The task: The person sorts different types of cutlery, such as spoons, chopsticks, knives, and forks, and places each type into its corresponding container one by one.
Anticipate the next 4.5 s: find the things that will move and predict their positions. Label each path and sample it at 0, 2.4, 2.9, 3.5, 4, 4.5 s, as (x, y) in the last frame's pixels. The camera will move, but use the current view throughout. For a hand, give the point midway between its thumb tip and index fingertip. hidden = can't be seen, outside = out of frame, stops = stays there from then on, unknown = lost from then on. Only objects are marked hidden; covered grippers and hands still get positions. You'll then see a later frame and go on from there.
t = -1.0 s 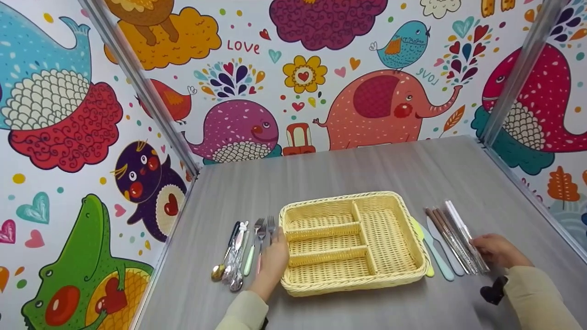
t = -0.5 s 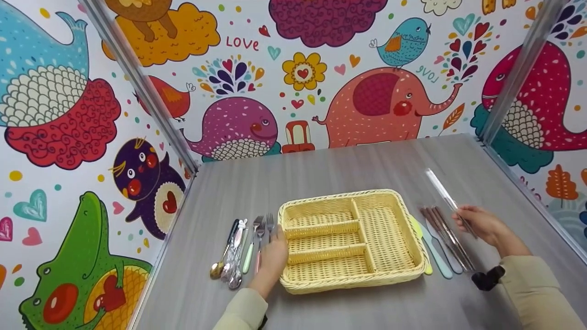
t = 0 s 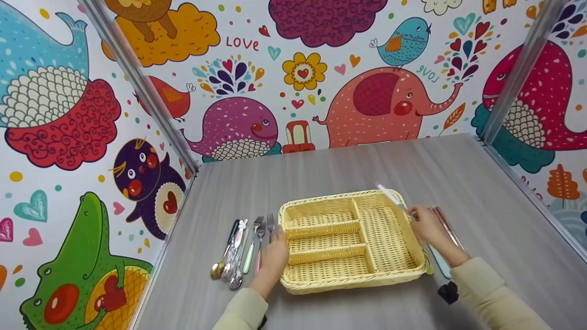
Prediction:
silver-white chopsticks: (404, 208) (372, 242) stops
brown and silver chopsticks: (450, 228) (450, 228) (452, 232) (454, 235) (453, 235) (433, 206)

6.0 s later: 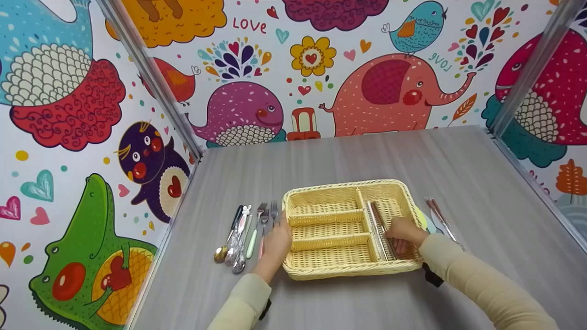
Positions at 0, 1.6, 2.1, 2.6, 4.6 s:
brown and silver chopsticks: (444, 224) (447, 228) (446, 216) (444, 203) (399, 229)
right hand: (387, 243) (450, 237) unknown

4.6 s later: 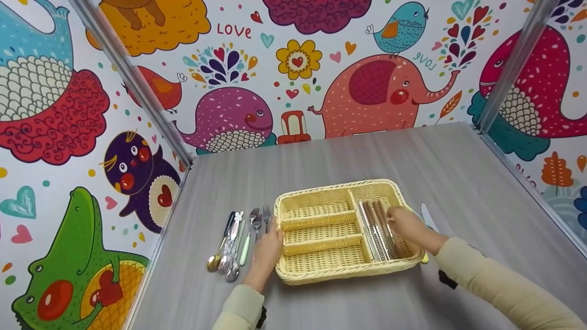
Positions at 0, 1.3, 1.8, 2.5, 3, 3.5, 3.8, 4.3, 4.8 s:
lavender-gray knife: (430, 221) hidden hidden (418, 188) (322, 220) (325, 264) (324, 264) (318, 261) (318, 261)
left hand: (277, 226) (275, 216) stops

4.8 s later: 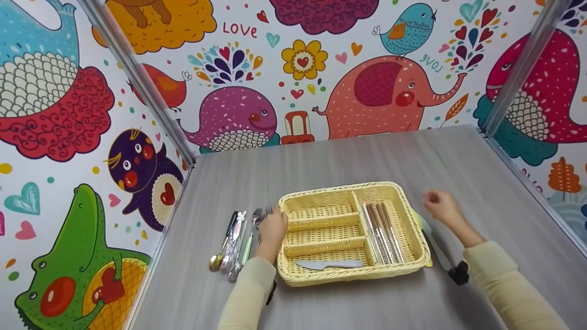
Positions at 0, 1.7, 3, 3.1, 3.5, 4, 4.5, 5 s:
pale mint-blue knife: (436, 244) (435, 223) hidden hidden (331, 265) (335, 266) stops
right hand: (425, 207) (434, 226) unknown

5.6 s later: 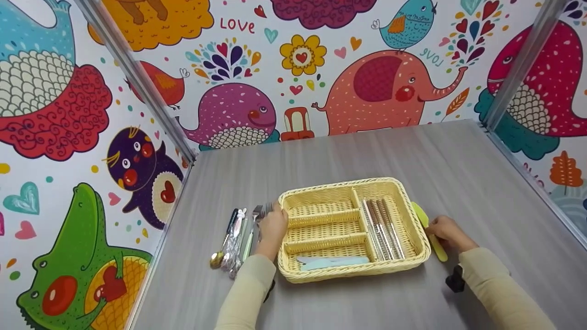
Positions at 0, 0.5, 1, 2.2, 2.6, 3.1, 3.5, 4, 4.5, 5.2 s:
yellow knife: (429, 231) (399, 184) (330, 238) (335, 264) stops
right hand: (431, 235) (401, 195) (334, 242) (342, 236) (391, 189) (403, 203) stops

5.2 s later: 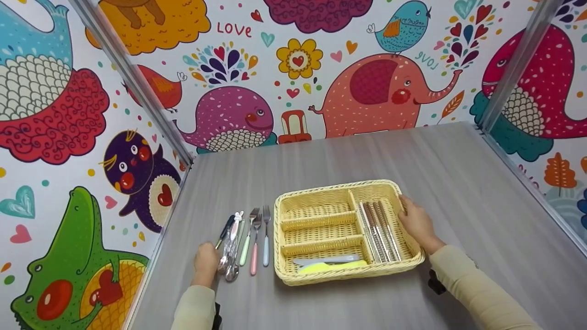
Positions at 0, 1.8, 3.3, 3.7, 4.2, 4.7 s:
gold spoon with dark handle: (219, 243) (322, 233) stops
left hand: (213, 258) (307, 236) (230, 230) (218, 252) (223, 247) (233, 250)

